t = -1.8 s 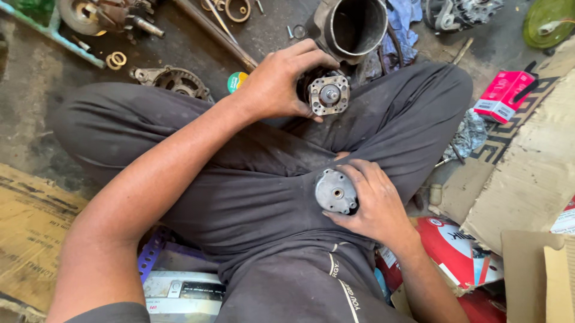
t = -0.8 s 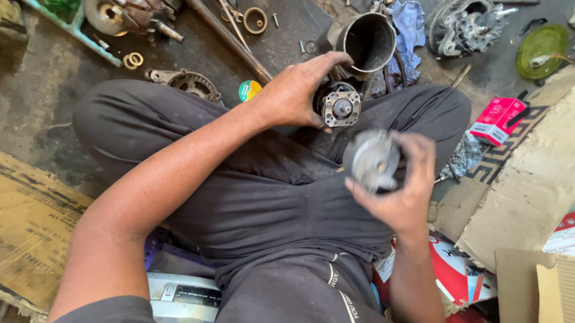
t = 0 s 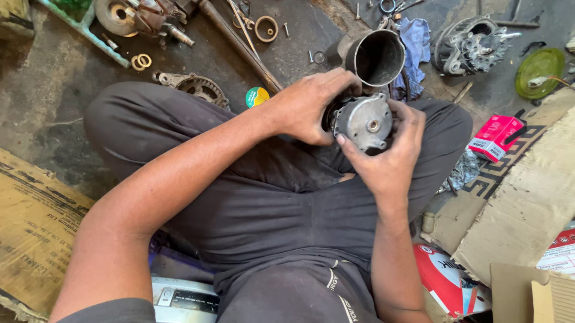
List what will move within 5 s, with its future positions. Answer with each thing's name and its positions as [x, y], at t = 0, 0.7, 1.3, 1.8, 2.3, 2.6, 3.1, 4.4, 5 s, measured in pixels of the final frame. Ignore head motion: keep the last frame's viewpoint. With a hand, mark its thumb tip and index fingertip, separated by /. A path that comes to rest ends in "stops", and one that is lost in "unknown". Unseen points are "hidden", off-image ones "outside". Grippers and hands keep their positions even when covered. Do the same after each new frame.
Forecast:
round silver motor end cap: [368, 123] [353, 140] [352, 125] [393, 163] [357, 217] stops
starter motor body with brush plate: [338, 115] [338, 115] [334, 105] [345, 115] [349, 117] [348, 119] [350, 117] [354, 118] [354, 117]
left hand: [337, 135]/[354, 87] [346, 97]/[343, 91] [341, 85]/[339, 80] [342, 83]/[340, 78] [346, 86]/[344, 81] [344, 88]/[347, 85] [345, 87]/[347, 85] [339, 123]/[362, 96] [340, 123]/[361, 96]
right hand: [341, 137]/[392, 104] [325, 145]/[378, 124] [323, 133]/[378, 105] [363, 181]/[415, 145] [361, 165]/[387, 122] [340, 140]/[360, 100] [333, 131]/[366, 102] [343, 138]/[383, 110] [342, 138]/[373, 113]

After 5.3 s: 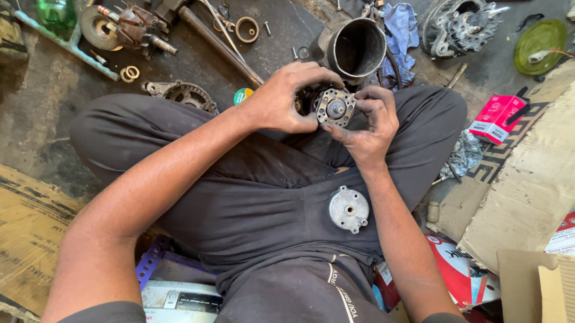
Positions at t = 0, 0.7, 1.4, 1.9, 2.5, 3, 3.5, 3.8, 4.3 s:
round silver motor end cap: [349, 209] [349, 209] [343, 206] [369, 159] [335, 103] [336, 101] [335, 104] [338, 105] [339, 99]
starter motor body with brush plate: [332, 106] [331, 104] [328, 99] [330, 102] [309, 86] stops
left hand: [315, 120]/[338, 84] [319, 127]/[344, 86] [320, 129]/[341, 72] [322, 130]/[331, 45] [321, 117]/[329, 38] [322, 120]/[332, 40] [319, 126]/[333, 46] [321, 124]/[335, 45] [316, 115]/[329, 32]
right hand: [322, 126]/[355, 106] [324, 123]/[355, 102] [334, 231]/[341, 185] [346, 178]/[401, 136] [312, 122]/[346, 81] [317, 120]/[347, 88] [314, 123]/[345, 92] [314, 121]/[359, 81] [318, 115]/[355, 72]

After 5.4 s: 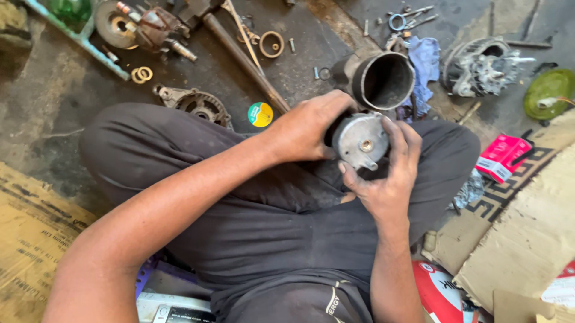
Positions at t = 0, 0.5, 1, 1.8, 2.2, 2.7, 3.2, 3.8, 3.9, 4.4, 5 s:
starter motor body with brush plate: [336, 128] [340, 131] [338, 129] [333, 135] [333, 138] [336, 135] [338, 139] stops
metal pliers: [409, 104] [402, 105] [405, 102] [468, 79] [386, 166] [394, 163] [388, 165] [392, 165] [392, 165] [399, 166] [390, 164]
left hand: [340, 151]/[356, 108] [343, 157]/[361, 113] [341, 153]/[356, 110] [337, 162]/[350, 115] [337, 165]/[352, 117] stops
right hand: [343, 163]/[387, 123] [394, 111]/[409, 88] [394, 95]/[409, 84] [456, 104]/[458, 94] [407, 198]/[410, 183] [411, 189]/[416, 178] [405, 188]/[410, 178] [403, 189]/[408, 179] [403, 190]/[408, 182] [410, 188]/[410, 182] [406, 192]/[411, 187]

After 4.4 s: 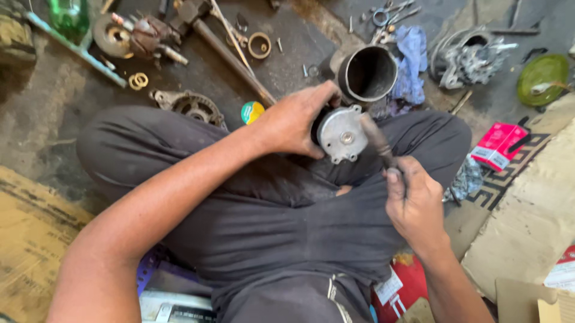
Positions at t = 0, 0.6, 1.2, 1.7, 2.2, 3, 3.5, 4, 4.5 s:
round silver motor end cap: [344, 135] [345, 136] [344, 136] [344, 129] [341, 136] [341, 142] [338, 138] [335, 146] [335, 143]
starter motor body with brush plate: [319, 125] [321, 126] [322, 126] [321, 121] [318, 119] [320, 126] [318, 124] [306, 133] [308, 131]
metal pliers: [384, 149] [376, 147] [373, 145] [370, 168] [397, 204] stops
left hand: [323, 152]/[337, 100] [324, 152]/[342, 99] [324, 151]/[337, 103] [324, 145]/[332, 94] [326, 125]/[332, 103] [328, 106]/[334, 107] [321, 124]/[337, 106] [316, 130]/[328, 116] [320, 123]/[330, 112]
right hand: [392, 167]/[392, 162] [388, 171]/[393, 166] [385, 169]/[390, 165] [370, 194]/[399, 163] [319, 135]/[352, 98] [312, 144]/[347, 107] [313, 139]/[347, 102] [311, 149]/[341, 111] [313, 146]/[341, 107]

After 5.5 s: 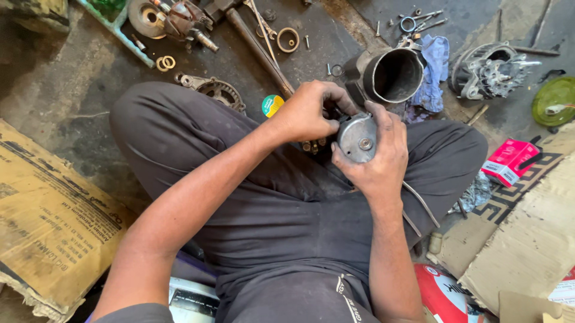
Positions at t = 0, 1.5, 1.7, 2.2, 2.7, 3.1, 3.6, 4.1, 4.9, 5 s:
round silver motor end cap: [359, 139] [371, 133] [369, 130] [369, 130] [366, 135] [367, 132] [367, 136] [367, 133] [368, 143] [369, 144]
starter motor body with brush plate: [334, 126] [348, 131] [346, 130] [346, 128] [344, 130] [344, 128] [346, 127] [345, 127] [347, 137] [348, 138]
metal pliers: [411, 203] [410, 163] [402, 160] [395, 153] [392, 157] [403, 167] [426, 182] [364, 252] stops
left hand: [336, 125]/[351, 111] [350, 151]/[381, 101] [350, 150]/[378, 98] [350, 149]/[376, 99] [348, 152]/[372, 105] [348, 150]/[372, 103] [350, 149]/[375, 106] [348, 152]/[377, 105] unknown
right hand: [335, 146]/[370, 104] [416, 192]/[414, 181] [408, 186]/[407, 180] [400, 179]/[405, 173] [397, 182]/[402, 178] [404, 184]/[404, 182] [425, 206]/[419, 211] [466, 269]/[458, 256] [510, 304]/[512, 287] [486, 276]/[487, 266]

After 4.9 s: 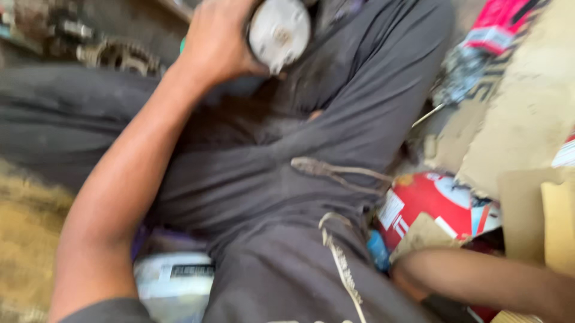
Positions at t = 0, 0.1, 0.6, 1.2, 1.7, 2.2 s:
round silver motor end cap: [275, 28] [276, 30] [270, 31] [267, 24] [265, 17] [260, 14]
starter motor body with brush plate: [247, 29] [248, 31] [243, 33] [241, 31] [240, 26] [235, 17]
screwdriver with pale yellow handle: [429, 148] [429, 148] [423, 127] [351, 95] [275, 66] [252, 112]
right hand: [486, 164]/[488, 146] [465, 146]/[467, 135] [408, 117]/[427, 106] [304, 65]/[314, 38] [253, 63]/[226, 13] [224, 90]/[209, 60]

